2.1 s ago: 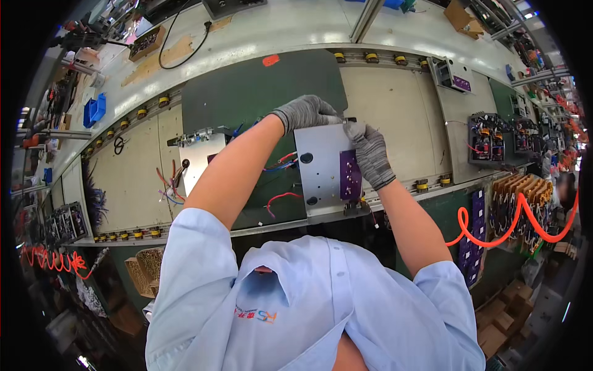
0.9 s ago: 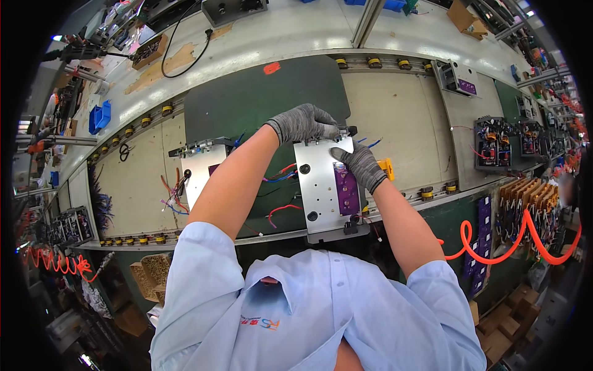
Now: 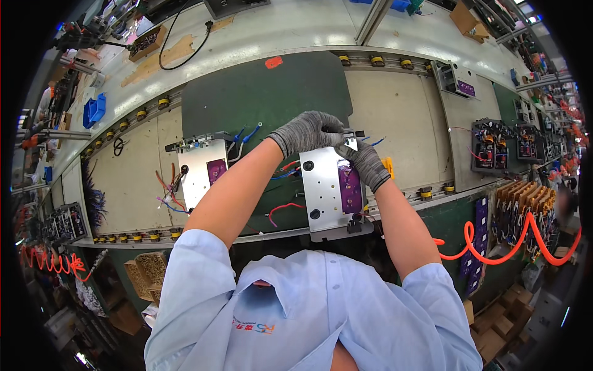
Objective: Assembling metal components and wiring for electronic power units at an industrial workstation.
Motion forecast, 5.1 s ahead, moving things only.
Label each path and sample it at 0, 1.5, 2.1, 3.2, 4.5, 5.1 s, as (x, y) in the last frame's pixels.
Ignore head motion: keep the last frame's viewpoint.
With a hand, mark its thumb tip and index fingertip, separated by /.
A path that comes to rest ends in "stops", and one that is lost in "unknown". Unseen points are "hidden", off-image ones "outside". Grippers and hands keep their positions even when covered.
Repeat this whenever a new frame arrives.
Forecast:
silver metal plate with purple board: (332, 188) (378, 205) stops
red and blue wire bundle: (286, 173) (286, 173) (308, 195) (333, 220) (343, 250) (347, 235)
red and white wire bundle: (290, 165) (290, 165) (290, 165) (290, 165) (326, 183) (322, 188)
left hand: (339, 142)/(338, 129) (322, 213)/(325, 213) (336, 197)/(342, 196) (351, 228)/(345, 214) (317, 187)/(324, 190) (346, 244)/(344, 230)
right hand: (337, 147)/(337, 144) (366, 250)/(360, 235) (330, 177)/(321, 168) (323, 243)/(332, 224) (377, 248)/(368, 248) (357, 233)/(349, 228)

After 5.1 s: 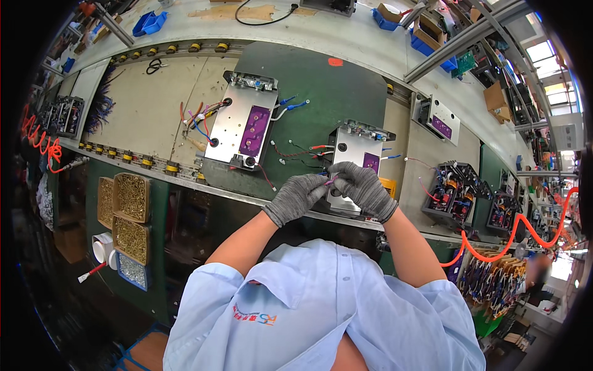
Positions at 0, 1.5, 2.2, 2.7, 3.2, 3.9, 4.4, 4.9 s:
red and blue wire bundle: (329, 181) (323, 176) (322, 176) (324, 178) (322, 191) (334, 169) (339, 167) (355, 189)
left hand: (325, 189)/(327, 182) (326, 198)/(329, 192) (325, 197)/(328, 195) (322, 196)/(325, 187) (330, 180)/(319, 175) (335, 180)/(330, 177) (336, 157)/(332, 159) (310, 146)/(315, 162)
right hand: (337, 180)/(332, 176) (344, 208)/(349, 185) (342, 207)/(347, 184) (341, 203)/(346, 183) (333, 193)/(338, 191) (344, 211)/(353, 194) (341, 205)/(346, 200) (348, 218)/(354, 212)

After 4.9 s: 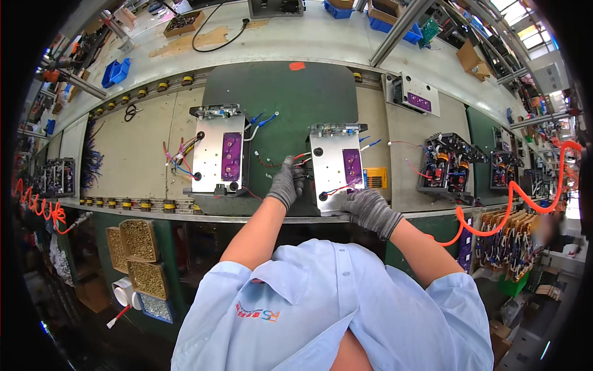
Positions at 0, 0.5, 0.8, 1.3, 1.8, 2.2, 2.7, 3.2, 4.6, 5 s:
red and white wire bundle: (301, 159) (298, 159) (305, 158) (316, 156) (314, 158) hidden hidden hidden (309, 156) (308, 156)
left hand: (291, 155)/(299, 170) (317, 163)/(319, 153) (321, 160)/(320, 153) (316, 159)/(318, 162) (318, 158)/(321, 159) (318, 149)/(321, 156) (311, 144)/(317, 154) (309, 143)/(312, 152) (311, 152)/(314, 157) (330, 142)/(323, 150)
right hand: (341, 218)/(346, 210) (310, 172)/(312, 161) (313, 157)/(316, 151) (322, 155)/(325, 156) (325, 183)/(334, 166) (322, 184)/(332, 166) (323, 184)/(333, 164) (315, 146)/(322, 160) (325, 180)/(327, 176) (331, 177)/(332, 174)

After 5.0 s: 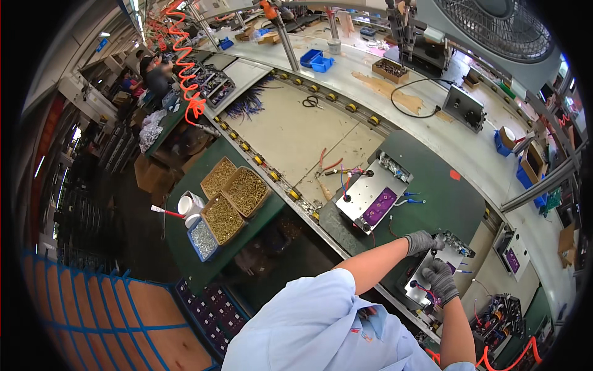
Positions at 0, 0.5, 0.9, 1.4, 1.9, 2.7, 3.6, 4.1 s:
thin twisted wire with white plug: (392, 231) (392, 231) (392, 231) (392, 231) (392, 231) (403, 238) (406, 235) (413, 235)
left hand: (442, 249)/(432, 251) (437, 250)/(430, 245) (418, 235)/(413, 246) (403, 220)/(404, 225) (414, 235)/(414, 242) (394, 227)/(387, 213) (402, 237)/(405, 229) (412, 248)/(410, 239)
right hand: (424, 274)/(426, 272) (439, 260)/(440, 253) (449, 254)/(445, 255) (455, 271)/(460, 266) (432, 264)/(437, 253) (427, 259)/(432, 249) (399, 245)/(398, 232) (406, 218)/(405, 214)

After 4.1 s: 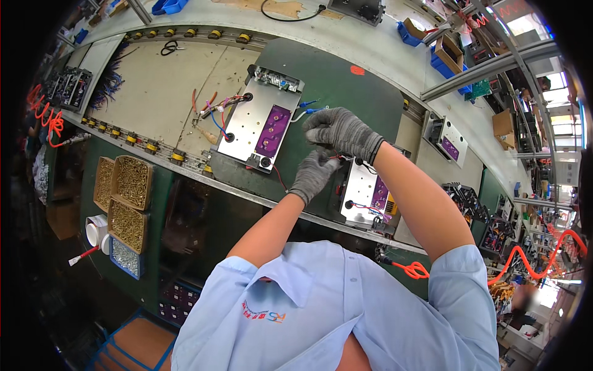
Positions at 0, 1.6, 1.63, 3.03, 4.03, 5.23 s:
thin twisted wire with white plug: (327, 153) hidden hidden (343, 165) (341, 165) (357, 155)
left hand: (331, 163)/(324, 153) (349, 159)/(345, 154) (349, 161)/(346, 156) (351, 159)/(347, 164) (361, 153)/(349, 159) (369, 199)/(361, 184)
right hand: (310, 136)/(308, 131) (363, 176)/(365, 172) (363, 177)/(363, 172) (351, 185)/(353, 176) (344, 197)/(350, 179) (366, 158)/(365, 155)

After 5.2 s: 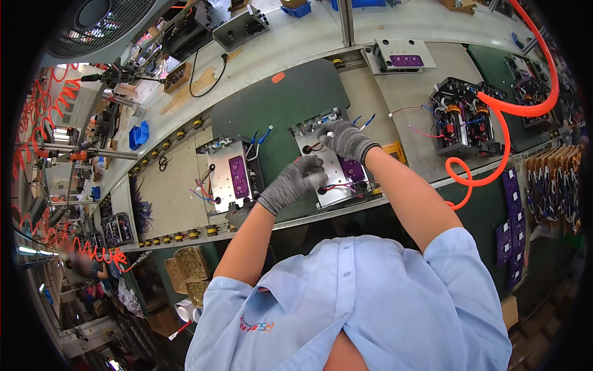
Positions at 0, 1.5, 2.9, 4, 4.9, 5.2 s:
red and blue wire bundle: (340, 187) (325, 174) (316, 171) stops
red and white wire bundle: (314, 148) (298, 161) stops
pneumatic screwdriver: hidden (395, 195) (313, 256) (329, 252) (288, 276) (333, 271)
handful of brass screws: hidden hidden hidden (182, 268) (220, 223) (271, 219)
left hand: (327, 176)/(322, 167) (320, 157)/(332, 162) (192, 278)/(192, 280) (183, 267)/(184, 266) (214, 226)/(221, 222) (261, 207)/(276, 210)
right hand: (319, 141)/(320, 138) (391, 211)/(395, 199) (327, 270)/(324, 251) (339, 267)/(340, 249) (293, 307)/(298, 285) (335, 301)/(339, 277)

